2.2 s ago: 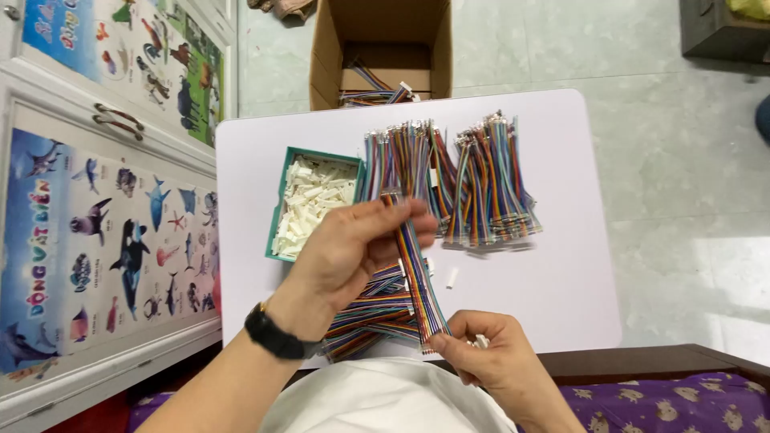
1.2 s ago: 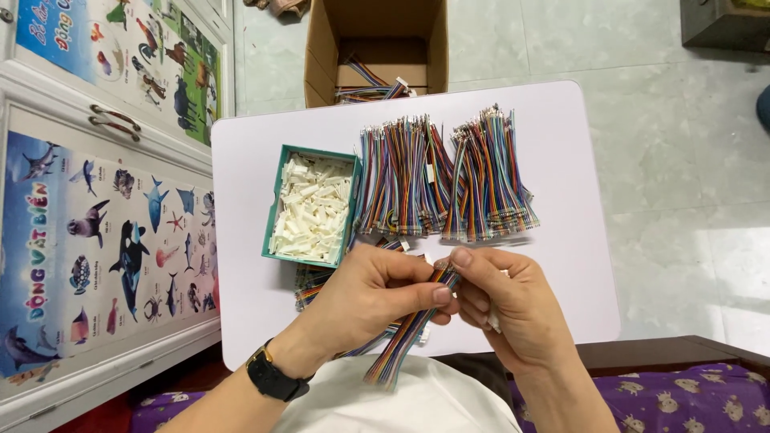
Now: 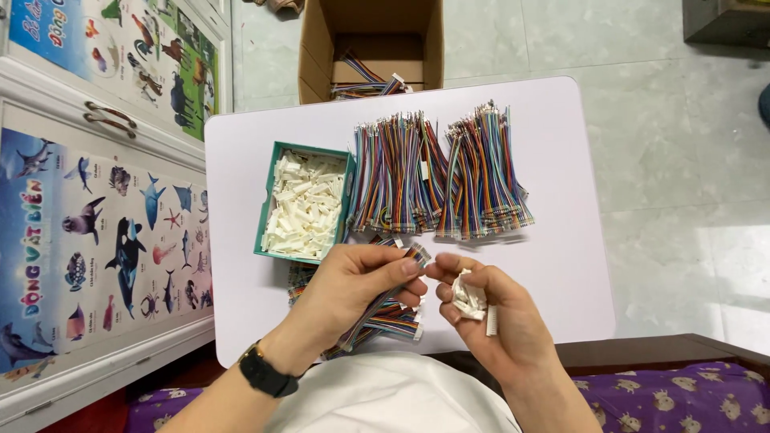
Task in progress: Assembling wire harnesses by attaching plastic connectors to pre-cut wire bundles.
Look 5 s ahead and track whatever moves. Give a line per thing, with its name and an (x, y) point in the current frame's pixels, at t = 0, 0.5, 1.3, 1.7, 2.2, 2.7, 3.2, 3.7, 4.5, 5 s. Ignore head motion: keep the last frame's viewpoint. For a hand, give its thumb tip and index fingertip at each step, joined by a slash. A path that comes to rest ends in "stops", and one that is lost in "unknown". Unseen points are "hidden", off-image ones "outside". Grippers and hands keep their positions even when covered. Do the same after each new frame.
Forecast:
rainbow ribbon wire bundle: (378, 303) (389, 317) (362, 338) (362, 334) (365, 332) (364, 337) (404, 305) (405, 291) (399, 299) (395, 297)
handful of white plastic connectors: (472, 300) (470, 327) (486, 337) (486, 335) (485, 328) (479, 314) (472, 305) (467, 296) (456, 307) (451, 302)
white plastic connector: hidden hidden (445, 317) (443, 312) (440, 306) (430, 307) (430, 299) (428, 289) (421, 294) (413, 292)
left hand: (409, 269)/(423, 268) (421, 310)/(431, 310) (421, 330)/(423, 342) (422, 325)/(422, 339) (423, 323)/(422, 335) (420, 325)/(410, 336) (417, 308)/(404, 336) (410, 297)/(400, 310) (402, 306)/(387, 322) (399, 302)/(390, 313)
right hand: (468, 281)/(442, 257) (445, 300)/(427, 282) (458, 318)/(437, 306) (457, 315)/(436, 303) (453, 313)/(438, 299) (433, 323)/(426, 310) (434, 313)/(428, 298) (432, 299)/(426, 286) (424, 304)/(417, 297) (418, 302)/(414, 292)

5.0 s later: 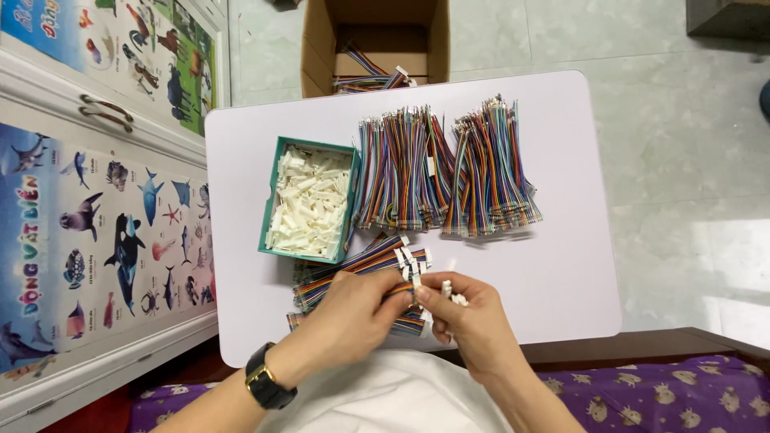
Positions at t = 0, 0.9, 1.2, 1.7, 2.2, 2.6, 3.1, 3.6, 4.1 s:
rainbow ribbon wire bundle: hidden (387, 209) (412, 205) (406, 252) (409, 308) (406, 318) (404, 317) (398, 319) (404, 314)
handful of white plastic connectors: (455, 295) (459, 308) (464, 281) (464, 321) (472, 319) (480, 317) (491, 314) hidden hidden
left hand: (403, 295)/(394, 306) (422, 266)/(432, 274) (431, 260)/(442, 256) (392, 197)/(407, 203) (440, 289)/(417, 309) (441, 289)/(439, 303) (437, 286)/(433, 298) (431, 291)/(414, 308) (429, 272)/(437, 281)
right hand: (422, 295)/(418, 285) (430, 267)/(420, 263) (432, 273)/(434, 284) (424, 319)/(428, 326) (454, 240)/(434, 263) (462, 240)/(472, 279) (458, 238)/(466, 283) (452, 245)/(467, 306) (441, 241)/(420, 247)

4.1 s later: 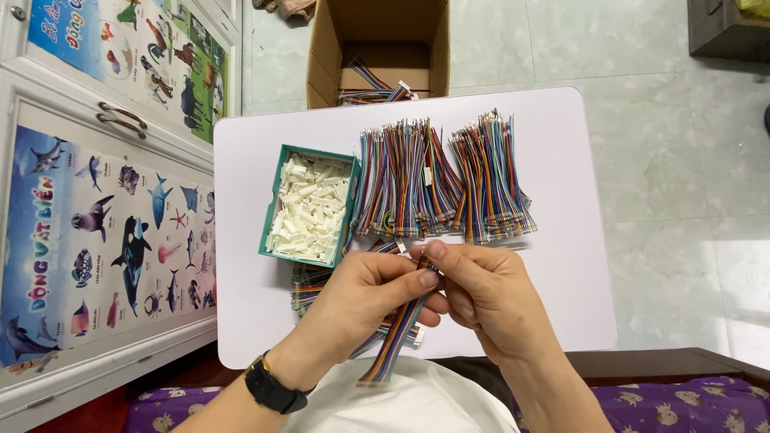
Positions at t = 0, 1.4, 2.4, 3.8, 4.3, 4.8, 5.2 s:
rainbow ribbon wire bundle: (403, 320) (391, 324) (380, 338) (358, 337) (365, 335) (377, 331) (389, 324)
handful of white plastic connectors: hidden hidden (464, 319) (484, 325) (474, 319) (476, 310) (486, 310)
white plastic connector: hidden hidden (438, 287) (433, 315) (425, 309) (429, 307) (435, 306)
left hand: (427, 280)/(436, 289) (423, 285)/(437, 288) (416, 315)/(428, 318) (412, 331)/(414, 340) (412, 326)/(402, 341) (415, 315)/(414, 334) (408, 310)/(413, 322)
right hand: (440, 249)/(420, 255) (445, 261)/(423, 263) (445, 296)/(424, 283) (442, 320)/(424, 302) (427, 322)/(419, 307) (433, 315)/(426, 304) (439, 314)/(428, 299)

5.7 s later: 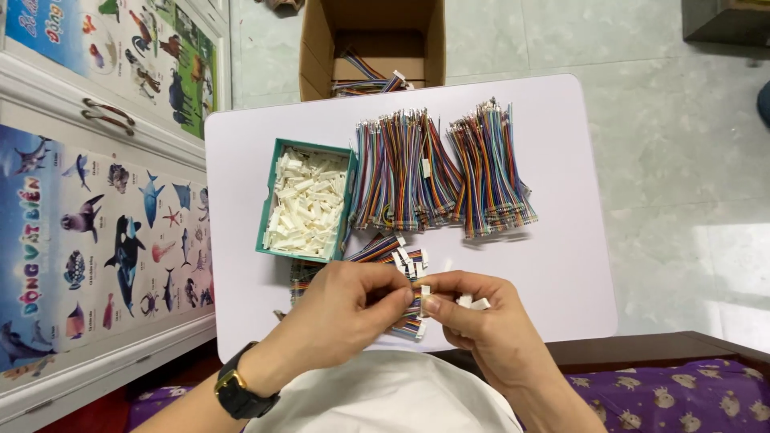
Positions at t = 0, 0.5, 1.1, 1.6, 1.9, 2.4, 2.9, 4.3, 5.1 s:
handful of white plastic connectors: (473, 303) (476, 307) (478, 305) (481, 311) (477, 318) (479, 315) (483, 319) (471, 312) (475, 309)
white plastic connector: (425, 298) (427, 299) (428, 296) (437, 287) (434, 290) (432, 295) (437, 298) (423, 300) (426, 294)
left hand: (406, 298)/(406, 312) (405, 310)/(392, 326) (407, 308)/(394, 323) (399, 307)/(409, 278) (397, 303)/(398, 297) (395, 303)/(395, 296) (396, 304)/(394, 297) (396, 301)/(389, 301) (399, 310)/(386, 316)
right hand: (428, 311)/(421, 291) (433, 310)/(424, 290) (435, 305)/(426, 285) (442, 289)/(429, 279) (440, 292)/(428, 277) (439, 299)/(427, 284) (445, 301)/(430, 283) (429, 305)/(419, 293) (433, 300)/(425, 288)

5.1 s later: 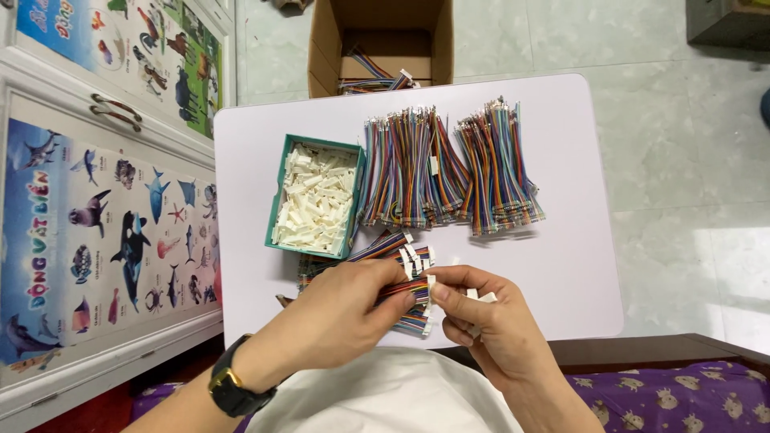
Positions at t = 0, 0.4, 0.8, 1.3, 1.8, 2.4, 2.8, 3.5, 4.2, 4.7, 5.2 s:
rainbow ribbon wire bundle: (403, 289) (409, 281) (410, 276) (423, 266) (433, 268) (428, 265) (427, 266) (386, 292) hidden hidden hidden
rainbow ribbon wire bundle: hidden hidden hidden hidden hidden hidden hidden (476, 183) (420, 239) (414, 272) (405, 348)
handful of white plastic connectors: (480, 301) (474, 308) (469, 309) (474, 318) (478, 316) (476, 319) (470, 322) (473, 314) (476, 306) (473, 339) (520, 282)
white plastic connector: (431, 286) (430, 277) (430, 273) (440, 265) (447, 264) (444, 265) (439, 266) hidden hidden hidden hidden
left hand: (404, 301)/(391, 307) (408, 293)/(399, 298) (410, 287)/(403, 288) (414, 286)/(419, 275) (422, 287)/(423, 284) (415, 282)/(414, 282) (419, 283)/(416, 283) (405, 296)/(397, 281) (435, 241)/(443, 242) (410, 202)/(430, 202) (455, 305)/(453, 317)
right hand: (437, 292)/(429, 280) (435, 282)/(426, 269) (437, 279)/(427, 264) (454, 271)/(438, 252) (460, 267)/(446, 253) (457, 268)/(441, 253) (450, 269)/(438, 256) (489, 228)/(481, 238) (436, 301)/(434, 313) (424, 342)/(420, 353) (465, 259)/(447, 275)

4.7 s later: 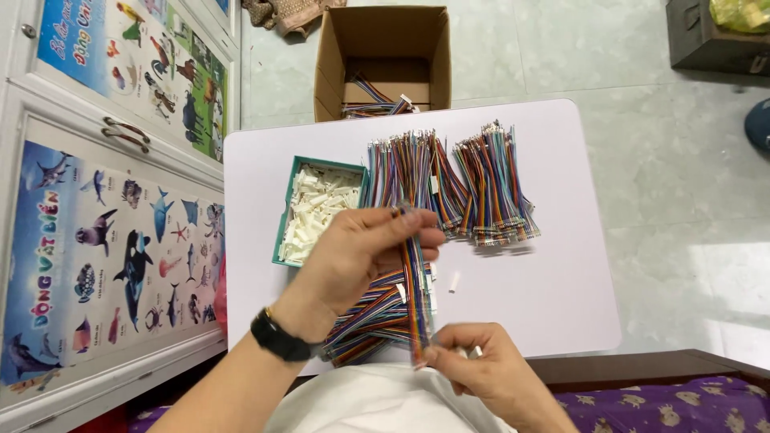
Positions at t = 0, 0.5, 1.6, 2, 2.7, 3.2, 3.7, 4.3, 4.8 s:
rainbow ribbon wire bundle: (415, 286) (408, 359) (396, 353) (398, 344) (378, 345) (378, 355) (362, 344) stops
handful of white plastic connectors: (473, 352) (517, 294) (509, 303) (507, 306) (478, 330) (490, 354) (499, 355) (501, 358) (497, 327)
left hand: (411, 219)/(429, 219) (456, 316)/(453, 328) (444, 309)/(447, 321) (438, 300)/(449, 309) (425, 322)/(438, 323) (430, 333)/(437, 343) (421, 345)/(421, 357) stops
right hand: (425, 355)/(421, 366) (464, 272)/(447, 289) (475, 266)/(451, 311) (457, 280)/(440, 282) (460, 300)/(433, 278) (449, 323)/(438, 317) (455, 335)/(437, 324) (457, 334)/(439, 321) (455, 328)/(439, 318)

